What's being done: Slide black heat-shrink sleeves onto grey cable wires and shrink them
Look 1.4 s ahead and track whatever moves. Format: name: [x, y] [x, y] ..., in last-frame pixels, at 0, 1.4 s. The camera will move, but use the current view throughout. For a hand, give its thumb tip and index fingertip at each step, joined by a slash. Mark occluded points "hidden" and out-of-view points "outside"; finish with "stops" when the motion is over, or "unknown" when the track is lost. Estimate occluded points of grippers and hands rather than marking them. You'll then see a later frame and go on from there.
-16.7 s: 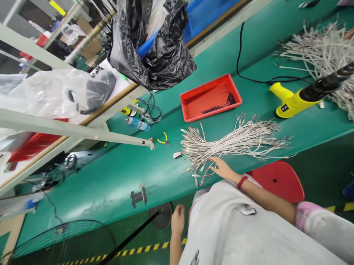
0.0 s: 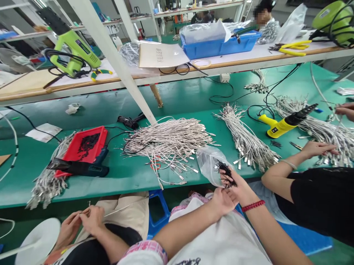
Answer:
bunch of black heat-shrink sleeves: [227, 175] outside
left hand: [228, 185]/[231, 187] outside
right hand: [222, 163]/[225, 171] outside

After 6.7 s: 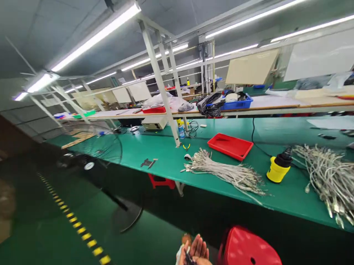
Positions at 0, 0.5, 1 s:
bunch of black heat-shrink sleeves: [189, 260] [191, 167] [231, 146]
left hand: [192, 254]/[198, 240] [194, 164]/[196, 160] [231, 141]/[235, 143]

